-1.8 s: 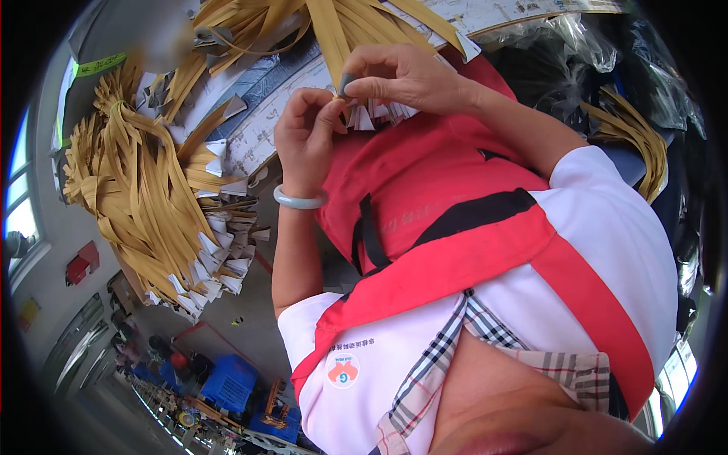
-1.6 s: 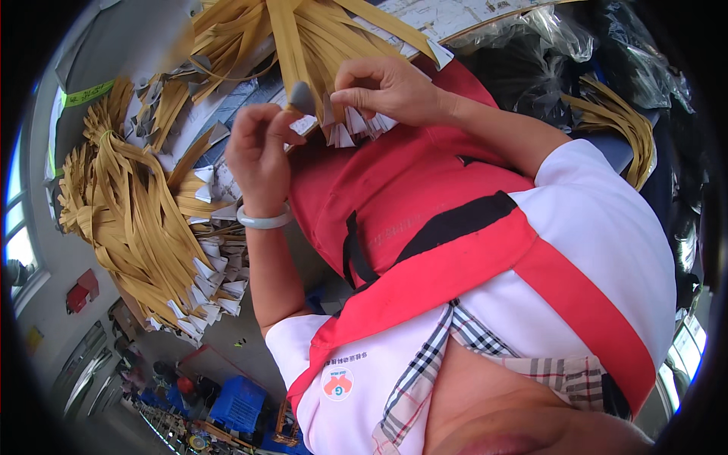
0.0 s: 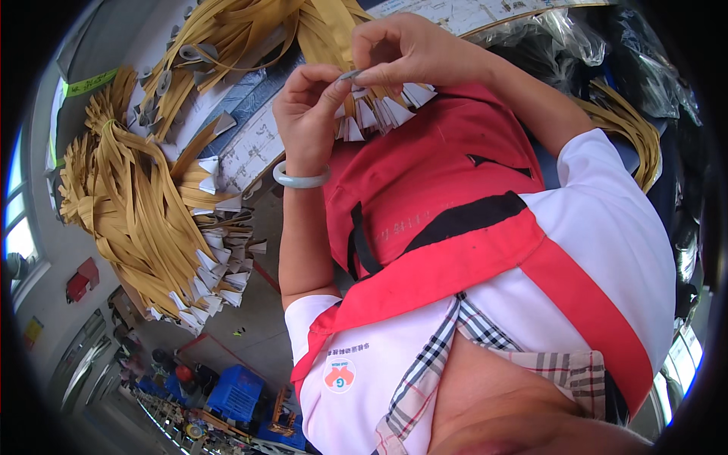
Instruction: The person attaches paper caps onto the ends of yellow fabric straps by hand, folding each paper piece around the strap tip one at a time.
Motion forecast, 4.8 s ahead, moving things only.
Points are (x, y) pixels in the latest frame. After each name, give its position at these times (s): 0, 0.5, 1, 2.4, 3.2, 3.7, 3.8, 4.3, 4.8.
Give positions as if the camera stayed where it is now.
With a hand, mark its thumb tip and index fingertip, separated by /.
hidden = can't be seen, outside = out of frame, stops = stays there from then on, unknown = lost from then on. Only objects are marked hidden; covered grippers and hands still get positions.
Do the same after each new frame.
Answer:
yellow fabric strap with gray cap: (342, 50) (341, 45) (167, 71) hidden hidden hidden hidden hidden hidden
left hand: (350, 79)/(342, 75) (336, 79)/(323, 71) (157, 127)/(149, 130) (338, 100)/(331, 91) (330, 89)/(320, 91) (325, 98)/(319, 88) (332, 96)/(325, 89) (153, 155)/(152, 152) (386, 122)/(386, 110)
right hand: (366, 87)/(373, 78) (356, 67)/(353, 63) (415, 18)/(423, 27) (353, 105)/(349, 92) (330, 78)/(338, 68) (338, 77)/(339, 80) (337, 79)/(341, 85) (403, 94)/(412, 91) (404, 112)/(403, 106)

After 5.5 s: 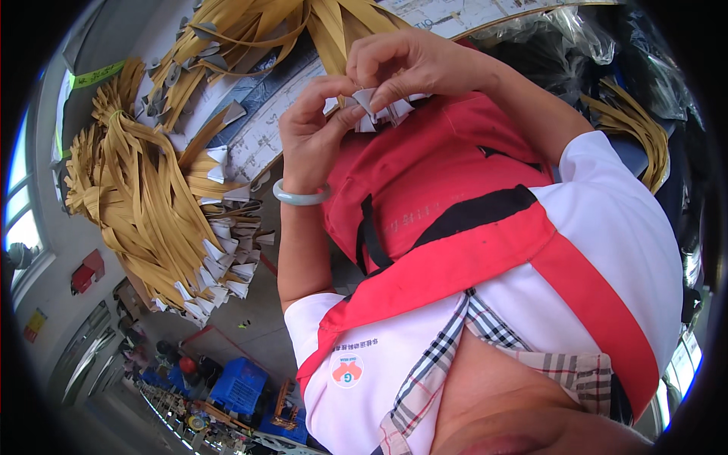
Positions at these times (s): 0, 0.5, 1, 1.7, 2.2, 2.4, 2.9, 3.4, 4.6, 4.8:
yellow fabric strap with gray cap: (339, 61) (331, 62) (328, 54) (236, 54) (260, 90) stops
yellow fabric strap with gray cap: hidden hidden hidden hidden (370, 64) (357, 69) (333, 63) (331, 60) (280, 68) (269, 58)
left hand: (359, 107)/(354, 95) (338, 91)/(333, 85) (319, 83)/(314, 75) (216, 123)/(206, 118) (387, 109)/(383, 104) (374, 117)/(367, 108) (344, 93)/(341, 85) (343, 90)/(337, 86) (310, 88)/(299, 79) (234, 68)/(241, 61)
right hand: (378, 108)/(376, 95) (352, 85)/(354, 79) (343, 64)/(337, 61) (418, 95)/(425, 98) (407, 90)/(406, 90) (386, 95)/(379, 91) (363, 104)/(362, 96) (353, 86)/(353, 77) (277, 71)/(281, 66) (277, 153)/(254, 142)

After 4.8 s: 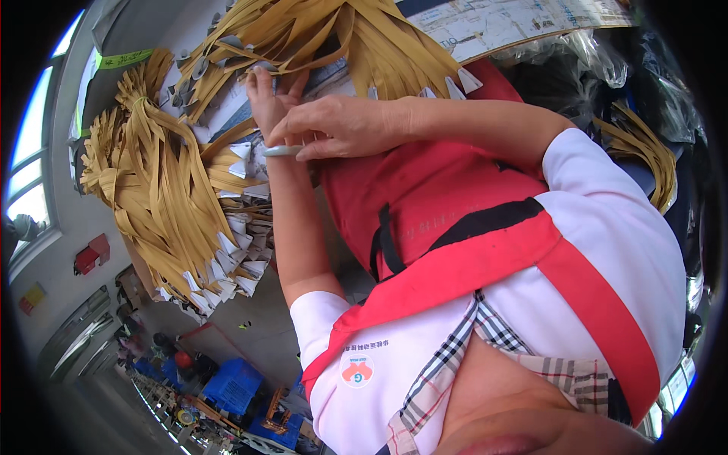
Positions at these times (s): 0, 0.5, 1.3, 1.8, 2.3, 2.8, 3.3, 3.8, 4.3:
yellow fabric strap with gray cap: (298, 61) (278, 61) hidden hidden hidden hidden hidden hidden hidden
yellow fabric strap with gray cap: hidden hidden hidden (356, 77) (356, 61) (349, 56) (346, 57) (331, 48) hidden
left hand: (263, 67)/(270, 61) (228, 73)/(205, 75) (278, 85)/(254, 72) (353, 111)/(349, 98) (366, 92)/(359, 81) (354, 81)/(351, 75) (341, 81)/(338, 77) (302, 86)/(299, 91) (370, 136)/(366, 129)
right hand: (303, 152)/(281, 139) (370, 134)/(361, 132) (409, 92)/(401, 85) (363, 91)/(366, 87) (365, 72)/(368, 75) (361, 75)/(362, 71) (356, 71)/(354, 68) (364, 58)/(373, 62) (379, 130)/(380, 124)

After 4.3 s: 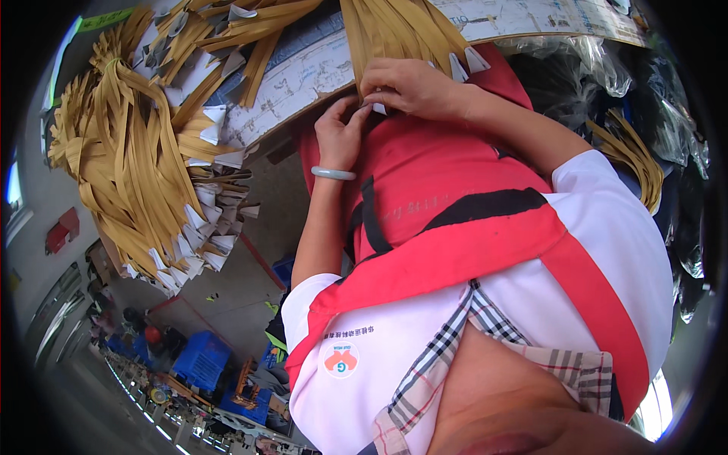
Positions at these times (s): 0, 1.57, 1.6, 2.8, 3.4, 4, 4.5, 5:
yellow fabric strap with gray cap: (362, 61) (339, 59) (342, 61) hidden hidden hidden hidden hidden
yellow fabric strap with gray cap: hidden hidden hidden (379, 59) (359, 61) (355, 56) (358, 66) (356, 57)
left hand: (359, 106)/(355, 99) (338, 70)/(330, 66) (342, 72)/(333, 65) (376, 98)/(370, 89) (338, 99)/(345, 91) (348, 101)/(347, 85) (354, 88)/(351, 77) (348, 76)/(345, 70)
right hand: (372, 101)/(374, 94) (339, 61)/(342, 50) (340, 57)/(343, 47) (390, 79)/(394, 78) (372, 104)/(368, 96) (366, 110)/(362, 104) (363, 78)/(364, 79) (352, 53)/(356, 53)

